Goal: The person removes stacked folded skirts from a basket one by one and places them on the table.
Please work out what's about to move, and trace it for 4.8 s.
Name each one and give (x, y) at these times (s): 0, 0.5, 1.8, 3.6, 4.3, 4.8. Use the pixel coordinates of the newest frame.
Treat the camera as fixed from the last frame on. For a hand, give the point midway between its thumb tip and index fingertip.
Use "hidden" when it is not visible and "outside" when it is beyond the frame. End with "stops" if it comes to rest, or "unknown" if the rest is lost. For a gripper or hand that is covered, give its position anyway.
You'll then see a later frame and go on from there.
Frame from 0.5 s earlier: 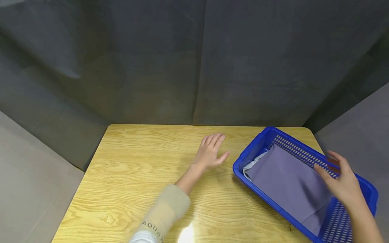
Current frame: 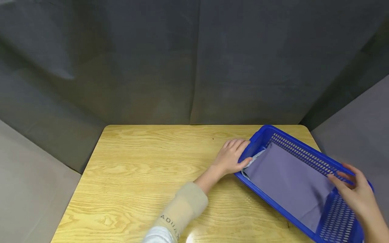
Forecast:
left hand: (254, 150) (270, 155) (273, 157) stops
right hand: (339, 167) (335, 176) (325, 188) (322, 191) (320, 192) (319, 186)

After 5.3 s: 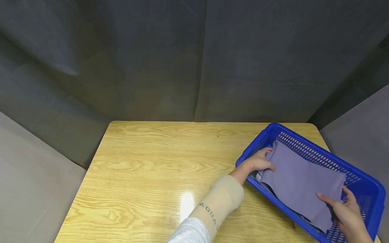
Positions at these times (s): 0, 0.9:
right hand: (330, 185) (332, 177)

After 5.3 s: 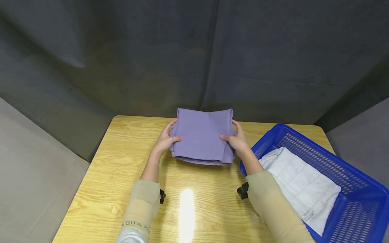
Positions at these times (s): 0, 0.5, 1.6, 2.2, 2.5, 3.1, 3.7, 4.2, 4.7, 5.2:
folded purple skirt: (203, 136) (197, 136) (193, 139) stops
left hand: (186, 129) (182, 130) (180, 134) (177, 134) (178, 134) (177, 135) (176, 136) (177, 135) (184, 133) (196, 130)
right hand: (231, 128) (223, 129) (217, 132) (218, 135) (218, 137) (219, 138) (219, 139) (217, 139) (220, 138) (236, 140)

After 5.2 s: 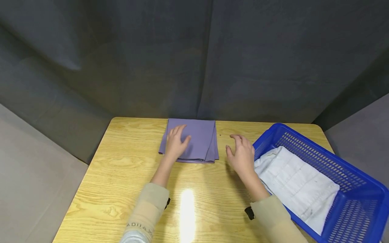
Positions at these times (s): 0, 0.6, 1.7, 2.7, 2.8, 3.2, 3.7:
left hand: (194, 130) (210, 132) (241, 137) (272, 147) (274, 147) (283, 150) (284, 152)
right hand: (234, 140) (259, 147) (301, 166) (329, 183) (330, 184) (336, 188) (333, 190)

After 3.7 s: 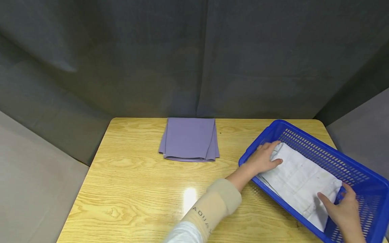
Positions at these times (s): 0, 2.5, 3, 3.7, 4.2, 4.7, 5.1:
folded white skirt: (299, 183) (299, 183) (298, 183) (297, 182) (297, 182) (300, 180) (302, 175)
left hand: (285, 149) (277, 160) (278, 159) (278, 158) (280, 157) (282, 155) (281, 151)
right hand: (336, 187) (329, 194) (326, 195) (325, 193) (325, 189) (329, 184) (332, 178)

